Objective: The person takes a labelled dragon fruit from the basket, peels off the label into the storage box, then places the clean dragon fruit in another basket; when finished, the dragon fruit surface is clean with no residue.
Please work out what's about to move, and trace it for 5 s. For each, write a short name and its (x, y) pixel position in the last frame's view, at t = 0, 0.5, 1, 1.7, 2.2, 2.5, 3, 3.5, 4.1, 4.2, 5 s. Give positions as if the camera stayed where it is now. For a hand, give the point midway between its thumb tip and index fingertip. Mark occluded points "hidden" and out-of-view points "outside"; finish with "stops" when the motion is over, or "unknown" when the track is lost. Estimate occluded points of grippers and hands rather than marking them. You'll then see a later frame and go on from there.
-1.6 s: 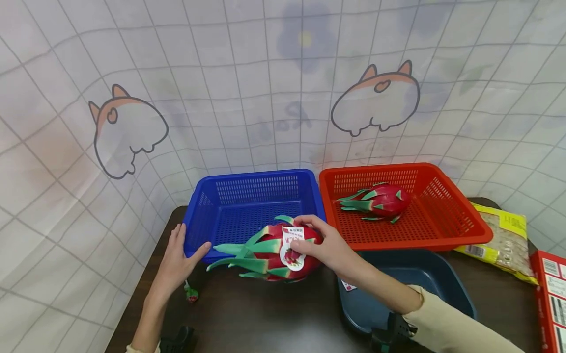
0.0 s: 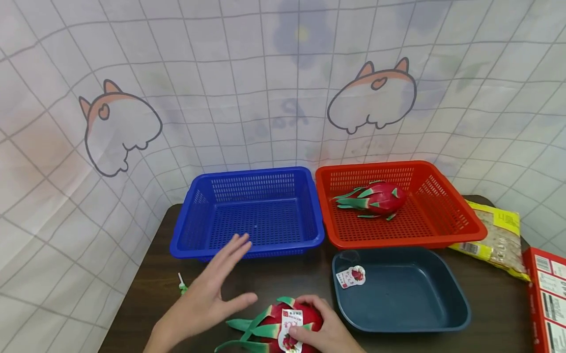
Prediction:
white and red fruit label: (291, 330) (289, 328) (285, 319) (286, 322) (288, 323) (288, 323) (287, 322) (288, 322) (301, 304) (312, 294) (377, 266)
left hand: (254, 265) (291, 314) (287, 307) (289, 310) stops
right hand: (291, 307) (293, 305) (289, 302) (289, 299) (293, 298) (294, 298) (295, 296) (296, 296) (303, 281) (313, 272) (378, 248)

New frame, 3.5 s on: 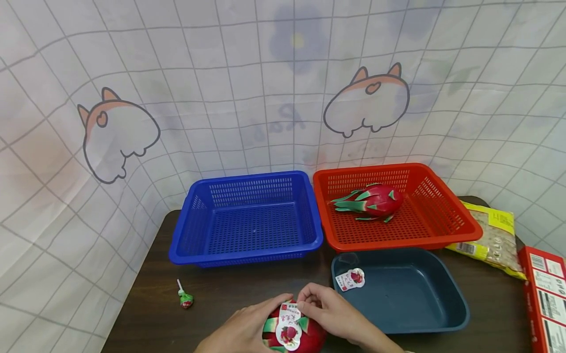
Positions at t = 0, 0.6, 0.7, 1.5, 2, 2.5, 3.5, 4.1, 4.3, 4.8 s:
white and red fruit label: (288, 326) (301, 307) (312, 296) (376, 268) (387, 279) (385, 287) stops
right hand: (296, 299) (303, 284) (313, 274) (376, 249) (388, 266) (390, 276) (385, 284) (408, 254) (423, 239) (458, 219)

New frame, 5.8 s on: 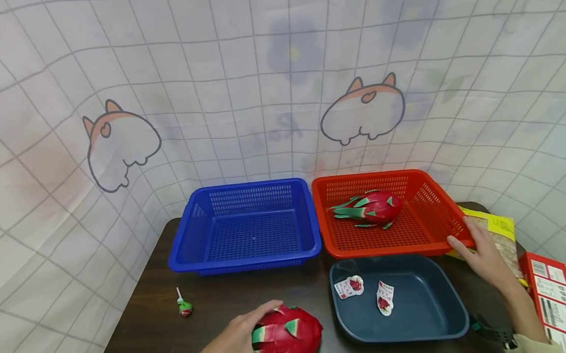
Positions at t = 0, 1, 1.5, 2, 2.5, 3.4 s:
red dragon fruit with green tips: (287, 332) (308, 324) (352, 273) (388, 208) (390, 215) (387, 230)
left hand: (281, 321) (301, 309) (345, 262) (380, 206) (389, 212) (388, 222)

